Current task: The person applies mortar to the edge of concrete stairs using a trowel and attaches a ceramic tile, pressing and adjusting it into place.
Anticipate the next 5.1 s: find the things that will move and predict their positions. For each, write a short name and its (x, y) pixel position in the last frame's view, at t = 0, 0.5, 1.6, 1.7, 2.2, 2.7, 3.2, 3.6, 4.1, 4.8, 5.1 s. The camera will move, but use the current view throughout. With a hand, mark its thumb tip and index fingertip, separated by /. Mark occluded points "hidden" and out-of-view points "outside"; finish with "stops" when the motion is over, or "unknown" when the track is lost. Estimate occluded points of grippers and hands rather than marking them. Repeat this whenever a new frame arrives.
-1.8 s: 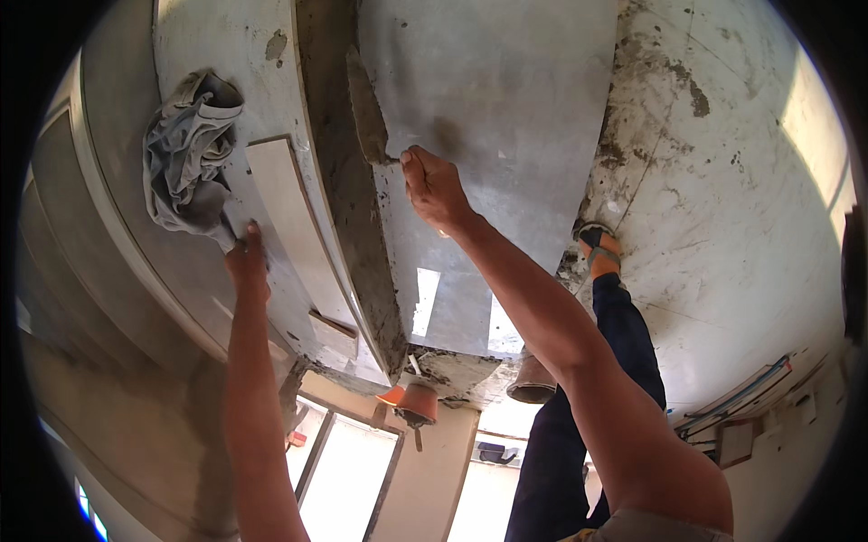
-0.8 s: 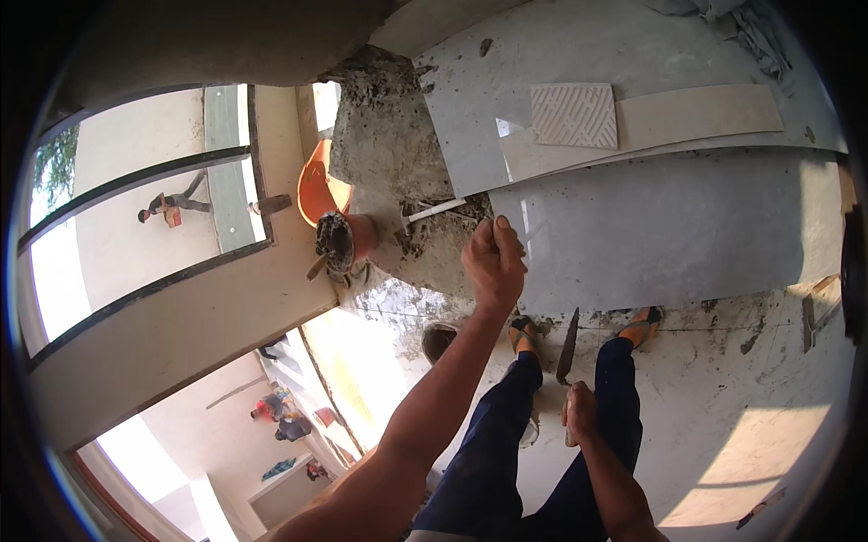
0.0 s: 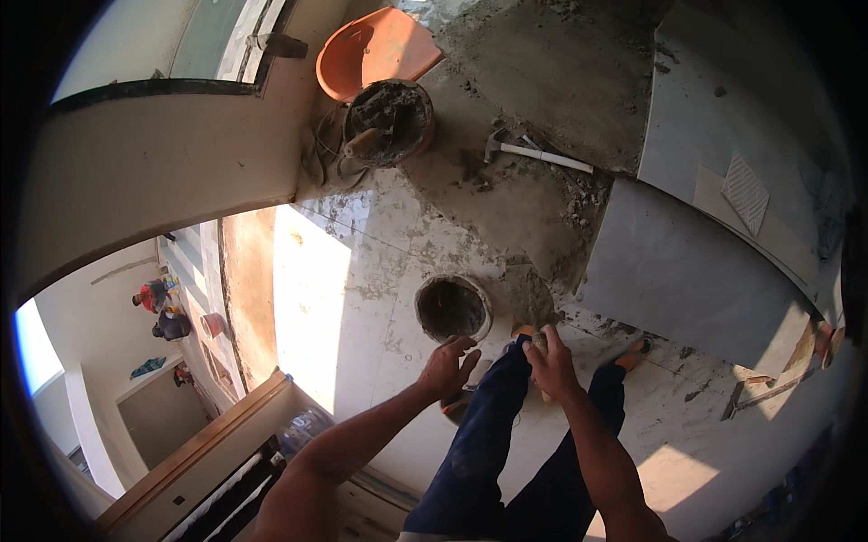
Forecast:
steel trowel with wooden handle: (532, 309) (419, 121) (438, 113) (435, 120) (520, 221) (707, 343) (743, 336) (755, 287) (760, 267) (773, 264) (751, 246)
left hand: (478, 353)/(475, 347) (514, 421)/(509, 400) (512, 420)/(509, 402) (509, 418)/(507, 403) (505, 405)/(505, 393) (522, 387)/(525, 372) (519, 389)/(512, 373) (529, 398)/(524, 382) stops
right hand: (526, 344)/(537, 331) (433, 145)/(444, 132) (449, 144)/(460, 119) (445, 155)/(458, 125) (517, 287)/(530, 249) (692, 355)/(681, 338) (744, 312)/(739, 319) (750, 288)/(739, 284) (752, 280)/(748, 268) (764, 272)/(756, 265) (740, 265)/(729, 261)

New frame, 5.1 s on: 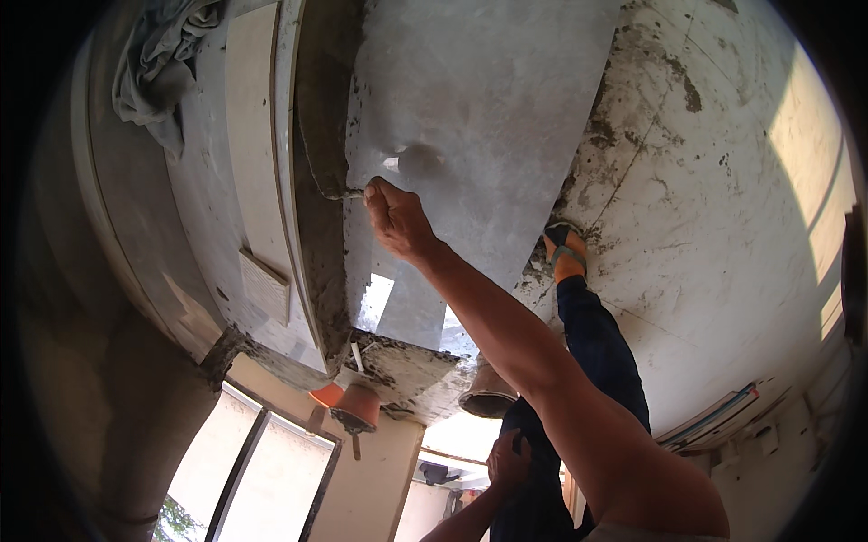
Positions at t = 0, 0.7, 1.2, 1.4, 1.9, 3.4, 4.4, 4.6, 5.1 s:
steel trowel with wooden handle: (330, 173) (341, 72) (353, 140) (363, 109) (326, 139) (377, 271) (350, 413) (360, 410) (370, 405)
left hand: (525, 440)/(518, 432) (529, 441)/(522, 433) (530, 440)/(523, 434) (533, 442)/(526, 435) (539, 445)/(534, 437) (534, 449)/(528, 441) (519, 448)/(517, 443) (515, 449)/(514, 444) (512, 452)/(511, 444)
right hand: (365, 187)/(372, 202) (365, 71)/(351, 106) (385, 142)/(387, 175) (388, 110)/(374, 142) (343, 147)/(338, 177) (401, 289)/(410, 299) (358, 417)/(363, 407) (367, 413)/(375, 409) (383, 411)/(376, 399)

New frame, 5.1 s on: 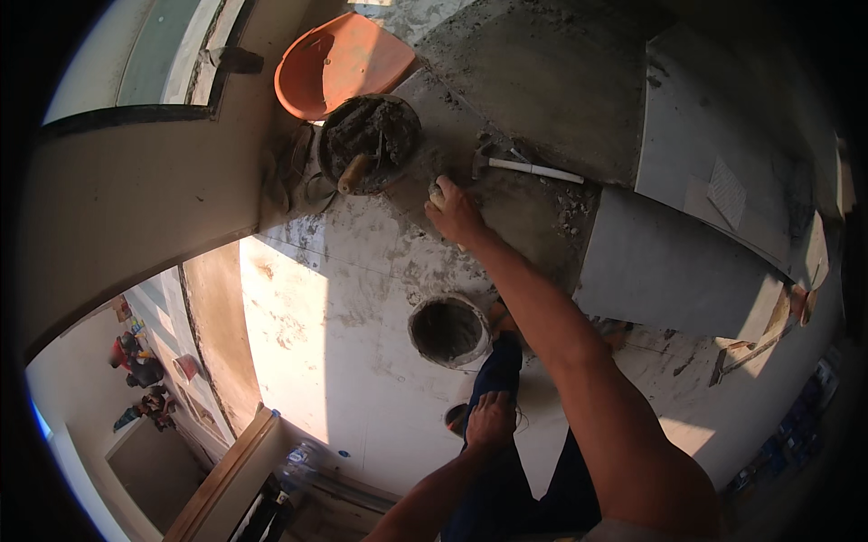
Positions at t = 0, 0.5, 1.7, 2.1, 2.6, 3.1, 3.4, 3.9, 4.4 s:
steel trowel with wooden handle: (420, 176) (531, 234) (699, 254) (722, 241) (729, 233) (714, 233) (718, 229) (698, 233) (724, 238)
left hand: (511, 406)/(506, 398) (506, 402)/(501, 393) (495, 375)/(490, 358) (517, 378)/(511, 366) (514, 380)/(508, 369) (516, 378)/(511, 365) (513, 384)/(507, 373) (522, 386)/(515, 377) (516, 389)/(510, 379)
right hand: (425, 204)/(435, 186) (532, 293)/(527, 277) (694, 262)/(682, 257) (717, 252)/(711, 243) (721, 242)/(711, 234) (702, 249)/(692, 246) (709, 238)/(700, 235) (692, 246)/(683, 242) (720, 243)/(716, 236)

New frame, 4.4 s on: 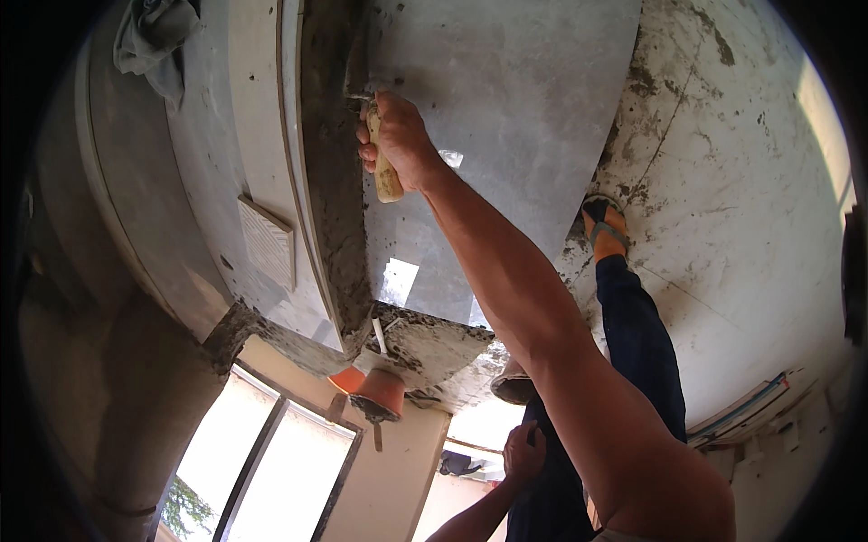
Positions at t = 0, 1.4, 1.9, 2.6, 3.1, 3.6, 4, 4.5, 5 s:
steel trowel with wooden handle: (361, 92) (338, 74) (379, 153) (372, 146) (362, 156) (414, 127) (397, 17) (379, 230) (355, 177)
right hand: (377, 94)/(363, 121) (361, 95)/(372, 123) (409, 164)/(414, 195) (395, 157)/(396, 185) (378, 158)/(378, 183) (437, 128)/(438, 162) (414, 17)/(416, 45) (398, 224)/(403, 248) (372, 181)/(375, 200)

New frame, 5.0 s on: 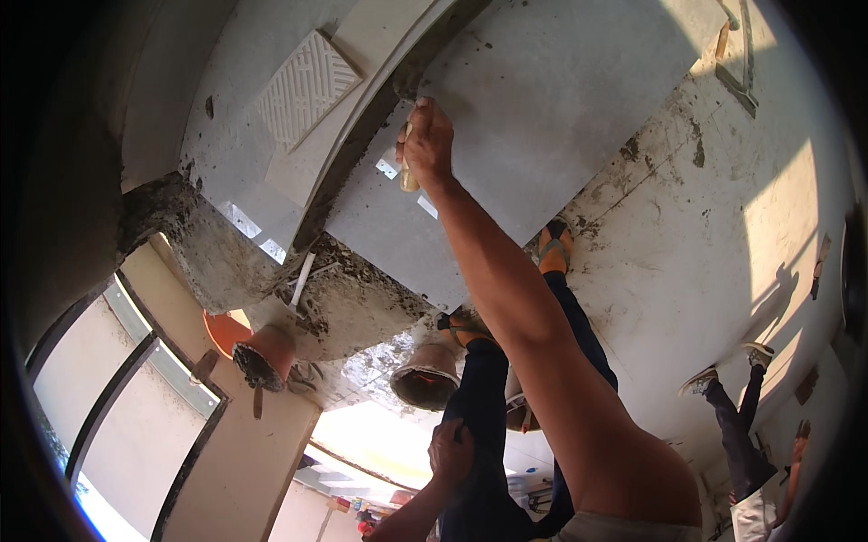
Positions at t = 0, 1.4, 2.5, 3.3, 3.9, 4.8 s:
steel trowel with wooden handle: (408, 89) (251, 352) (368, 312) (452, 152) (385, 120) (369, 129)
left hand: (465, 429)/(461, 421) (471, 432)/(471, 427) (461, 437)/(462, 430) (443, 443)/(428, 427) (442, 432)/(440, 426) (440, 432)/(438, 424)
right hand: (422, 100)/(410, 119) (256, 355)/(257, 343) (376, 356)/(378, 361) (390, 189)/(395, 189) (401, 137)/(379, 158) (384, 144)/(368, 170)

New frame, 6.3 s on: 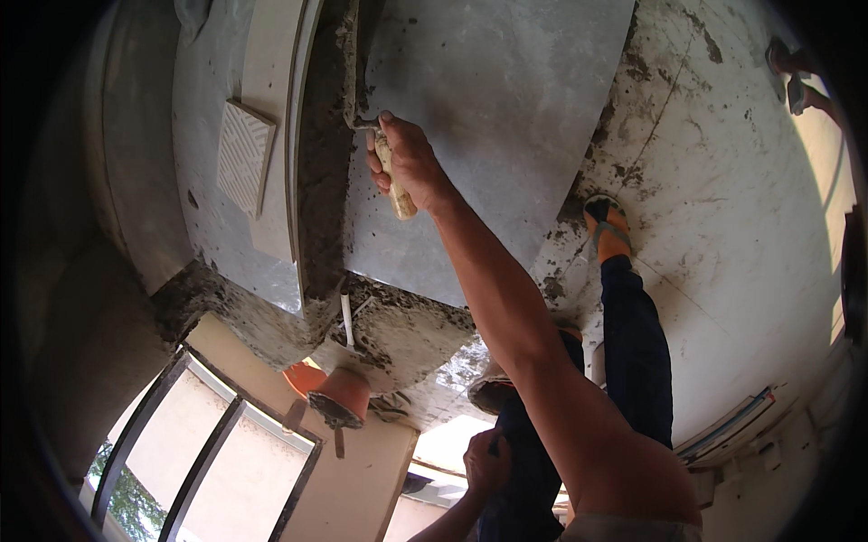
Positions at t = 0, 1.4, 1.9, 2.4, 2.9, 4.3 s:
steel trowel with wooden handle: (354, 114) (377, 116) (353, 82) (351, 277) (365, 409) (333, 395)
left hand: (502, 439)/(499, 431) (516, 443)/(513, 435) (524, 444)/(522, 435) (521, 443)/(520, 434) (540, 448)/(542, 439) (553, 451)/(554, 442)
right hand: (381, 114)/(370, 152) (388, 139)/(391, 166) (367, 77)/(362, 101) (366, 273)/(371, 297) (393, 427)/(396, 410) (350, 398)/(345, 384)

